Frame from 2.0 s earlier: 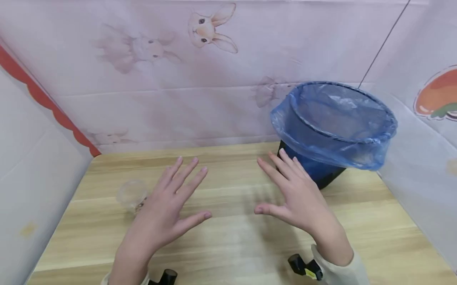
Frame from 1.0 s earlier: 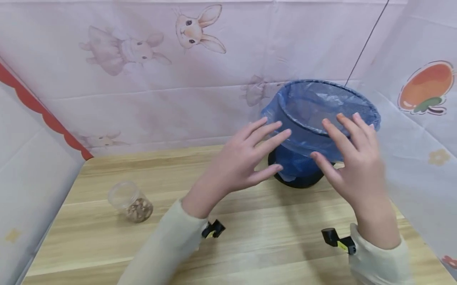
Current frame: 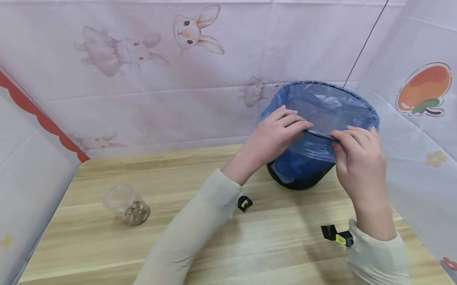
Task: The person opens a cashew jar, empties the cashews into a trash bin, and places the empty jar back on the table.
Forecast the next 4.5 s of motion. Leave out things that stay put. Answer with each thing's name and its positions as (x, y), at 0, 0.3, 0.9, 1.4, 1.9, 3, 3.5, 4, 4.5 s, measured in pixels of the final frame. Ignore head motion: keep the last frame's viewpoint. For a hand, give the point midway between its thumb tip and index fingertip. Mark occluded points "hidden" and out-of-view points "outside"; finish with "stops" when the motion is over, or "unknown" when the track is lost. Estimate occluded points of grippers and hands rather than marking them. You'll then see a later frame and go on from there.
black trash bin with blue liner: (317, 135) (314, 135) (291, 133) (272, 134) (254, 134) (236, 133) (229, 133) (223, 133) (221, 133)
left hand: (304, 130) (301, 131) (280, 130) (261, 131) (244, 132) (224, 133) (216, 133) unknown
right hand: (328, 136) (324, 137) (303, 137) (286, 137) (266, 136) (244, 135) (237, 135) (230, 136) (227, 135)

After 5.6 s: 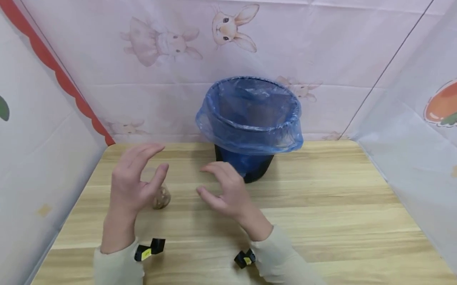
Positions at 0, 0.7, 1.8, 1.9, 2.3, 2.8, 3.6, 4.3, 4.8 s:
clear plastic cashew jar: (158, 195) (158, 195) (158, 186) (158, 186) (160, 187) (171, 188) (205, 192) (233, 194) (238, 196)
clear jar lid: (148, 181) (148, 181) (150, 180) (149, 180) (150, 180) (162, 181) (192, 187) (216, 190) (220, 193)
left hand: (163, 156) (154, 166) (160, 178) (160, 177) (161, 178) (173, 179) (202, 183) (224, 187) (228, 192)
right hand: (196, 178) (165, 184) (149, 185) (148, 186) (149, 188) (162, 189) (191, 191) (217, 195) (222, 198)

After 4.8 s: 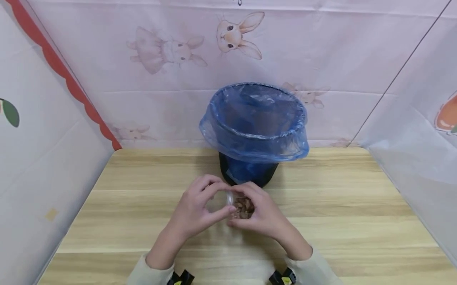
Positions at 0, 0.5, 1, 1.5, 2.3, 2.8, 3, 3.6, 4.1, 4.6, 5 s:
clear plastic cashew jar: (239, 206) (238, 207) (238, 209) (236, 210) (232, 212) (232, 213) (231, 212) (231, 210) (233, 210) (231, 209) (229, 210)
clear jar lid: (222, 201) (221, 202) (222, 205) (219, 204) (215, 204) (213, 203) (213, 203) (214, 200) (215, 203) (214, 199) (212, 199)
left hand: (230, 199) (230, 201) (234, 207) (229, 201) (223, 199) (219, 197) (218, 195) (221, 191) (227, 200) (222, 196) (218, 191)

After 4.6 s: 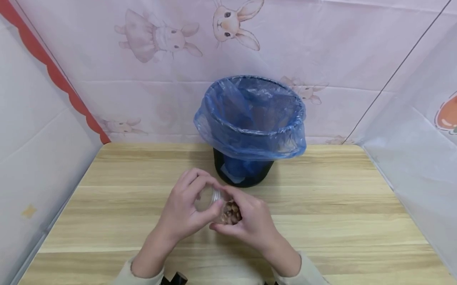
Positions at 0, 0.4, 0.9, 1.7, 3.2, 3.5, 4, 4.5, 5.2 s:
left hand: (217, 194) (212, 189) (221, 198) (220, 200) (214, 205) (216, 197) (216, 196) (213, 210) (216, 203)

